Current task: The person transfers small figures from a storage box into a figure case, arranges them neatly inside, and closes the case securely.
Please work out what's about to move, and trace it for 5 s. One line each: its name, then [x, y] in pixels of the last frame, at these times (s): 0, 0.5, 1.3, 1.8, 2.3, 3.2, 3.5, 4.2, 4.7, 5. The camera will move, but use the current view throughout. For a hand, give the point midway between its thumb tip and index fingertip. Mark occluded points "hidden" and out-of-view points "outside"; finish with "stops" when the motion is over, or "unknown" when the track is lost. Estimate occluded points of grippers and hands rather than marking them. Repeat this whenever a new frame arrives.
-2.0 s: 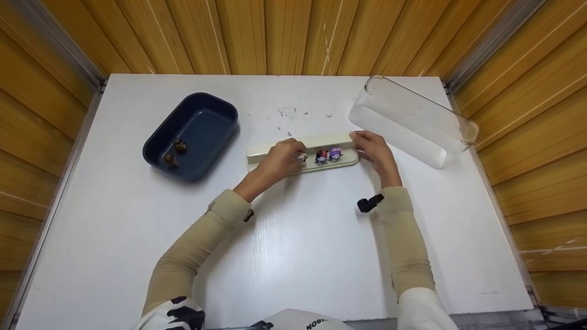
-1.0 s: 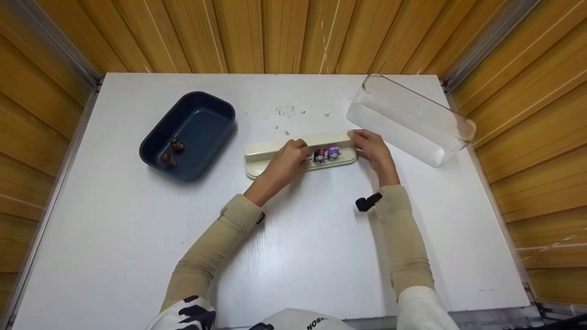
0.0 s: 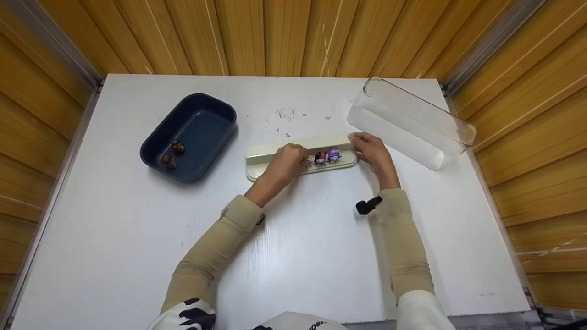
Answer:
left hand: [311, 164] [313, 160] [274, 149] [206, 146] [184, 140] [187, 145] stops

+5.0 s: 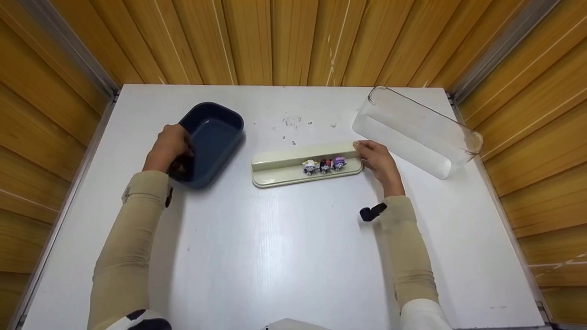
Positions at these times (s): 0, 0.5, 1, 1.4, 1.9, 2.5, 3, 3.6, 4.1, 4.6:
small dark brown figure: [188, 153] [188, 151] [201, 142] [224, 151] [250, 161] [273, 161] [282, 164] [287, 169] [291, 169] [293, 169]
left hand: [196, 152] [198, 154] [211, 146] [235, 157] [259, 168] [284, 168] [293, 171] [297, 176] [298, 175] [302, 171]

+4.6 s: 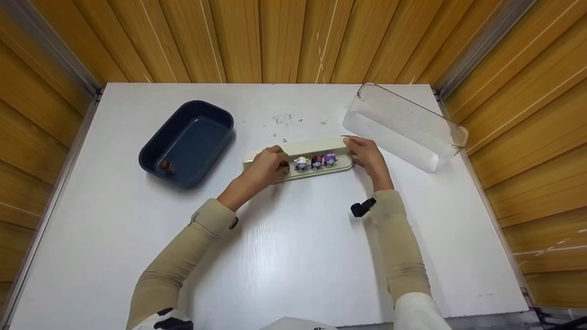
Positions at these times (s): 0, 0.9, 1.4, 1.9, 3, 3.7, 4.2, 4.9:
left hand: [294, 169] [296, 166] [296, 167] [276, 165] [176, 162] [167, 165] [174, 170] [176, 169]

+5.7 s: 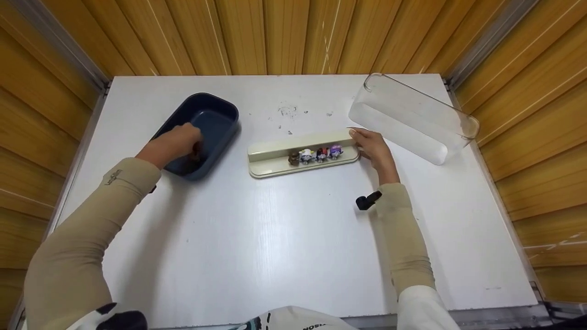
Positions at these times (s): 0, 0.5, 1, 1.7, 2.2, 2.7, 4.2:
small brown figure: [196, 151] [208, 140] [237, 146] [269, 156] [279, 157] [278, 159] [285, 158]
left hand: [202, 159] [216, 147] [245, 151] [276, 158] [287, 160] [286, 162] [294, 156]

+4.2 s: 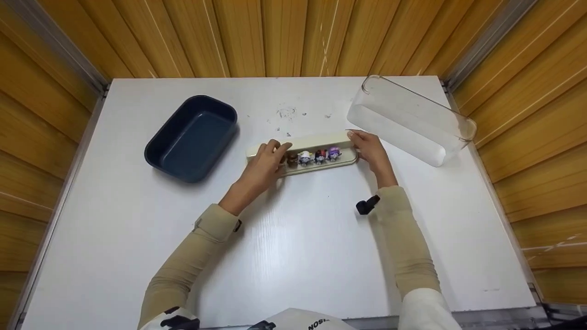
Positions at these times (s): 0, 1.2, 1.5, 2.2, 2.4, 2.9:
right hand: [353, 134] [315, 151] unknown

